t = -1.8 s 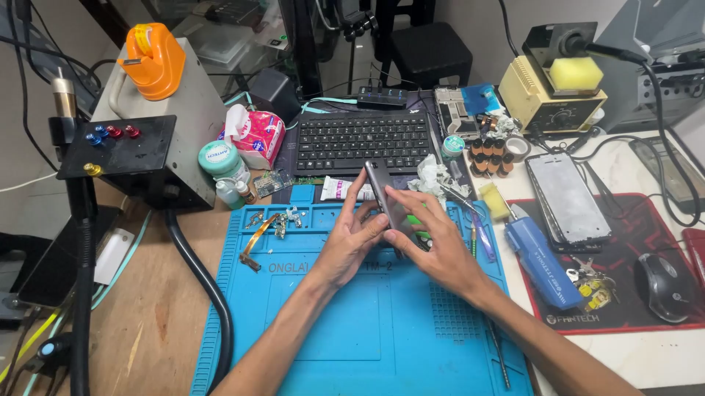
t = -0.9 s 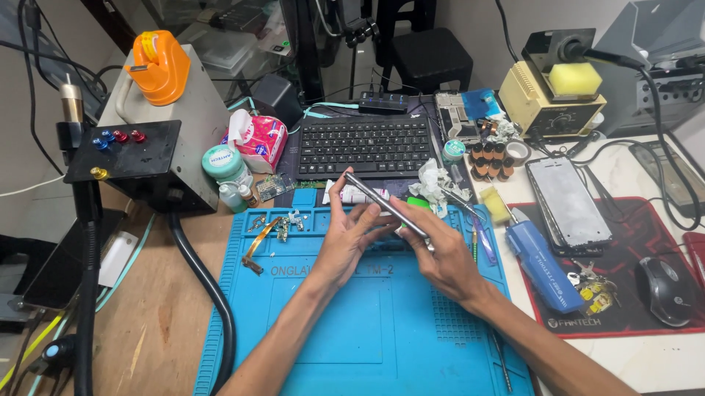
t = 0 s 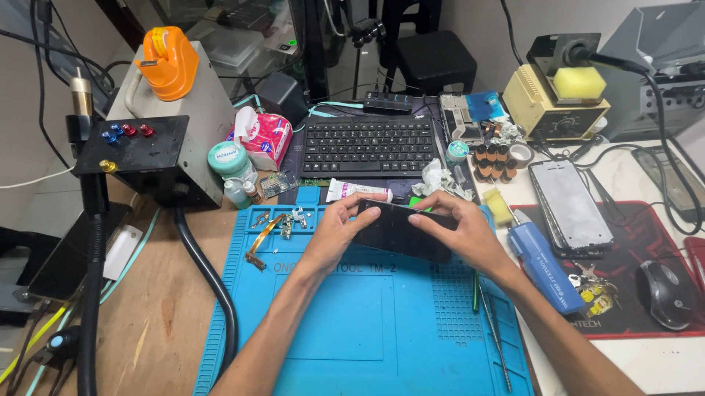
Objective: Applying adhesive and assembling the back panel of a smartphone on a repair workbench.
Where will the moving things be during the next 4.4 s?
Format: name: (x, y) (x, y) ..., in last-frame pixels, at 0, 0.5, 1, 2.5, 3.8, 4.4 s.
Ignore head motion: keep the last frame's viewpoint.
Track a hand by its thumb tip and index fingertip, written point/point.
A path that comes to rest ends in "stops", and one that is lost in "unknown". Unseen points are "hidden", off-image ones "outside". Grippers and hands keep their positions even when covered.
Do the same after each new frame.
black smartphone: (403, 231) (406, 249) (413, 240) (396, 218) (402, 261) (402, 261)
left hand: (380, 208)/(384, 194) (387, 220)/(392, 211) (385, 210)/(392, 207) (363, 192)/(370, 185) (396, 217)/(393, 230) (397, 219)/(396, 229)
right hand: (412, 218)/(410, 206) (402, 234)/(404, 235) (411, 223)/(417, 225) (414, 215)/(418, 227) (397, 234)/(413, 261) (395, 234)/(413, 261)

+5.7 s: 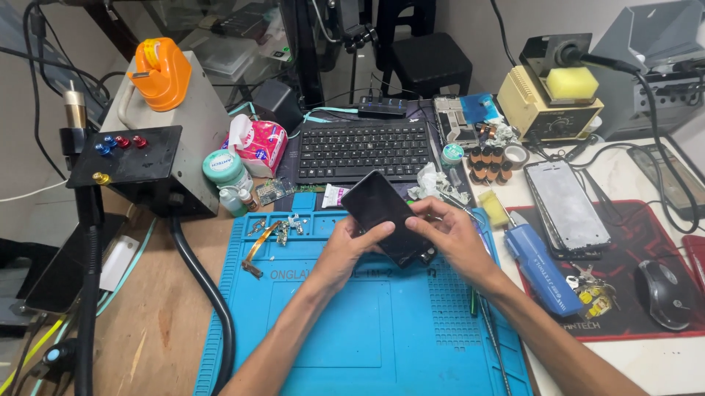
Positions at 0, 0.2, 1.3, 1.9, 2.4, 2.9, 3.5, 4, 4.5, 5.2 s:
black smartphone: (388, 218) (377, 222) (370, 213) (391, 223) (390, 225) (394, 232) (393, 233) (396, 227) (395, 246) (400, 266)
left hand: (397, 226)/(392, 208) (402, 223)/(393, 203) (382, 215)/(372, 193) (398, 232)/(396, 221) (391, 226)/(395, 215) (398, 232)/(400, 220) (397, 232)/(402, 224) (395, 229)/(399, 216) (379, 215)/(374, 217) (394, 231)/(391, 235)
right hand: (403, 224)/(400, 212) (396, 230)/(395, 211) (401, 219)/(401, 215) (426, 203)/(436, 165) (408, 223)/(402, 208) (407, 229)/(399, 223) (407, 229)/(401, 226) (420, 217)/(416, 208) (405, 229)/(404, 219) (393, 245)/(397, 243)

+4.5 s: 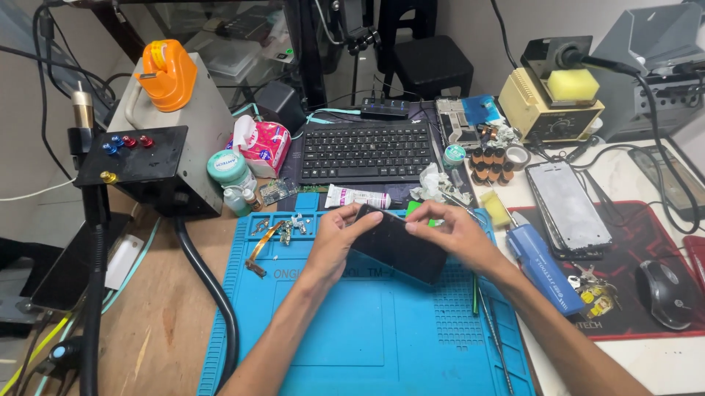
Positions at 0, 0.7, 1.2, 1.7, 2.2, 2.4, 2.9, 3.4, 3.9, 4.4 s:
black smartphone: (399, 245) (403, 265) (405, 244) (395, 239) (400, 249) (398, 248) (403, 228) (384, 208) (385, 208) (376, 203)
left hand: (383, 215)/(378, 217) (398, 230)/(394, 235) (405, 230)/(402, 224) (393, 222)/(392, 215) (400, 231)/(400, 224) (402, 230)/(401, 224) (404, 247)/(403, 211) (392, 224)/(383, 198) (393, 223)/(384, 197) (385, 217)/(373, 193)
right hand: (408, 228)/(407, 219) (397, 245)/(400, 243) (402, 224)/(408, 224) (405, 219)/(401, 221) (401, 225)/(406, 235) (399, 225)/(401, 235) (417, 212)/(418, 224) (397, 238)/(398, 229) (397, 237)/(397, 229) (397, 237)/(402, 235)

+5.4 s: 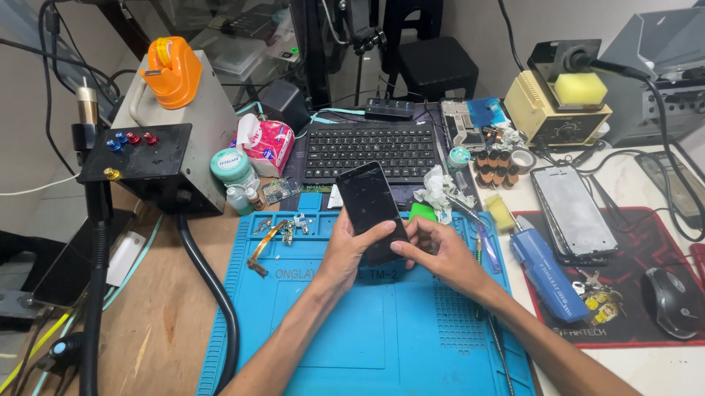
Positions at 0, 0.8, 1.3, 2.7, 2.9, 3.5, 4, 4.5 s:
black smartphone: (373, 213) (368, 213) (368, 212) (404, 231) (402, 214) (384, 218) (395, 213) (398, 228)
left hand: (395, 226)/(381, 202) (391, 224)/(375, 204) (394, 225)/(378, 203) (422, 259)/(416, 228) (398, 233)/(389, 216) (359, 199)/(356, 191) (370, 205)/(369, 188) (386, 225)/(376, 217)
right hand: (393, 248)/(399, 245) (395, 247)/(398, 242) (394, 247)/(397, 245) (409, 215)/(405, 212) (424, 211)/(421, 210) (397, 227)/(394, 231) (422, 226)/(420, 220) (413, 229)/(413, 216)

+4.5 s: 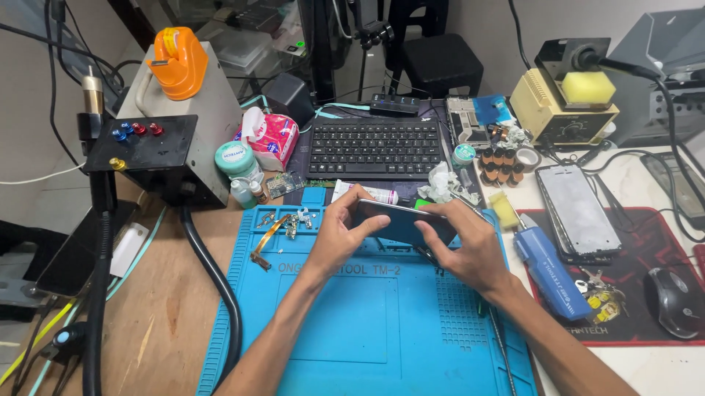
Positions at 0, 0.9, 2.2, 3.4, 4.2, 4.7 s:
black smartphone: (403, 223) (403, 231) (395, 221) (389, 207) (399, 212) (409, 228)
left hand: (392, 220)/(381, 212) (410, 232)/(407, 219) (387, 209)/(383, 198) (395, 230)/(384, 194) (407, 222)/(400, 194) (418, 242)/(413, 214)
right hand: (418, 224)/(419, 211) (408, 239)/(409, 227) (418, 212)/(417, 201) (425, 209)/(426, 220) (418, 223)/(416, 218) (433, 202)/(429, 235)

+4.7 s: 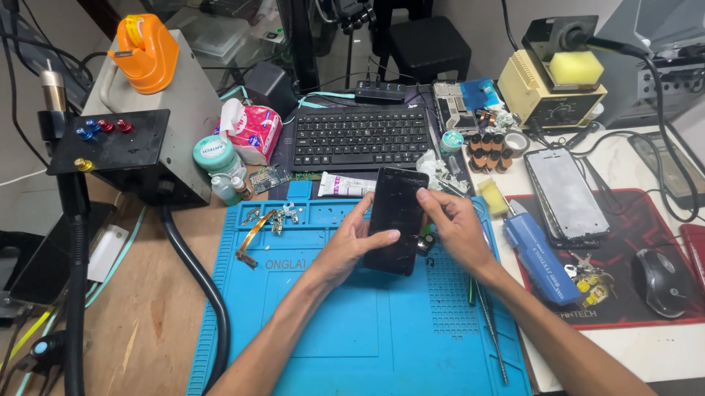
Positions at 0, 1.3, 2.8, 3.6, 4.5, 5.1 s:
black smartphone: (395, 220) (396, 218) (358, 197) (369, 197) stops
small brown clamp with black knob: (479, 161) hidden (392, 204) (394, 216) stops
left hand: (405, 234)/(399, 205) (398, 225)/(392, 196) (375, 206)/(355, 180) (368, 212)/(355, 185) (374, 208)/(358, 174) (376, 208)/(360, 173)
right hand: (419, 192)/(416, 226) (474, 172)/(471, 147) (408, 210)/(400, 196) (401, 221)/(393, 209) (394, 228)/(394, 206) (396, 224)/(392, 211)

